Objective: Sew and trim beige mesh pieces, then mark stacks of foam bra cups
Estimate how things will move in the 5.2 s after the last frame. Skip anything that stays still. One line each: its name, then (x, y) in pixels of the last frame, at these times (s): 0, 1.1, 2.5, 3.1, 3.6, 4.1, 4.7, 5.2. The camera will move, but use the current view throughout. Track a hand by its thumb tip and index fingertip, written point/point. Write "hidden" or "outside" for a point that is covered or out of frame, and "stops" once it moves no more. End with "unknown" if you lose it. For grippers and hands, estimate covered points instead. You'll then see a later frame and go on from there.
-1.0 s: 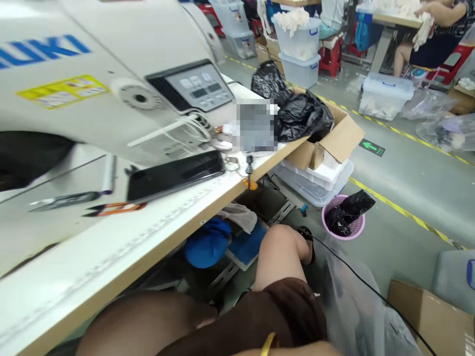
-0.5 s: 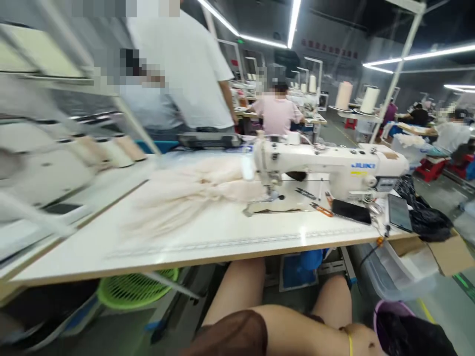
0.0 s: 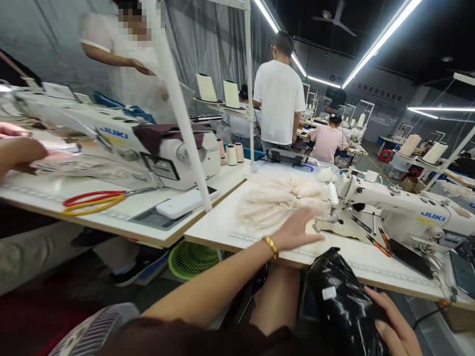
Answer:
black plastic bag: hidden (297, 230) (301, 216) (307, 216) (308, 221) (302, 230) (303, 227) (301, 189)
left hand: (327, 240)/(326, 216) (284, 220)/(290, 208) (299, 235)/(297, 240) (301, 241)/(304, 238) (303, 265)/(303, 260) (304, 194)/(304, 194) (315, 193)/(309, 199) (308, 153)/(301, 156)

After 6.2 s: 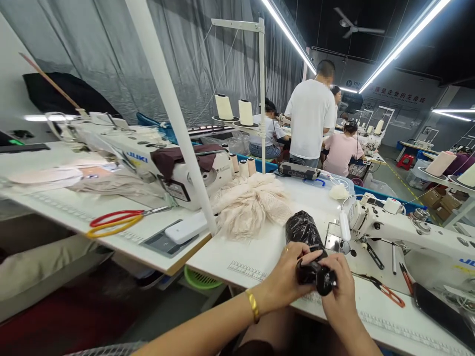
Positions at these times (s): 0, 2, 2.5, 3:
black plastic bag: (309, 249) (335, 268) (354, 186) (369, 137)
stack of beige foam bra cups: hidden (310, 213) (306, 213) (311, 226)
left hand: (315, 277)/(321, 244) (308, 230)/(313, 226) (309, 242)/(302, 209) (312, 260)/(307, 221)

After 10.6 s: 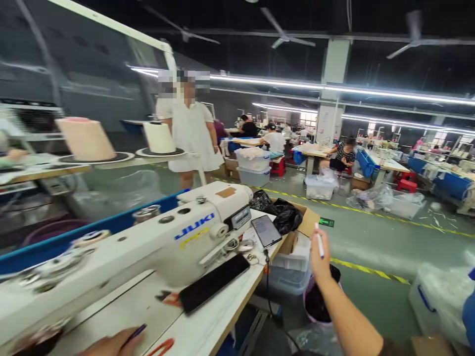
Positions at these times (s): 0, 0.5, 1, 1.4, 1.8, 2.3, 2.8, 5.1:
white marking pen: hidden (343, 224) outside outside outside outside stops

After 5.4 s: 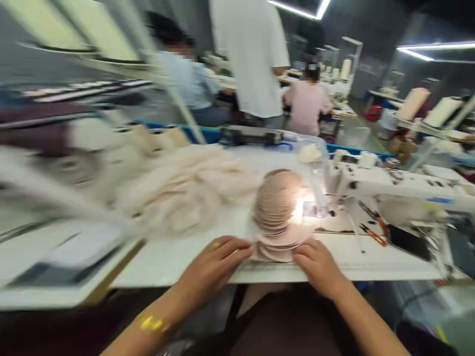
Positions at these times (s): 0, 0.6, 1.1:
left hand: (234, 259)/(248, 257) (256, 260)/(254, 266) (241, 260)/(249, 263)
right hand: (290, 260)/(287, 263) (296, 265)/(286, 270) (316, 248)/(305, 247)

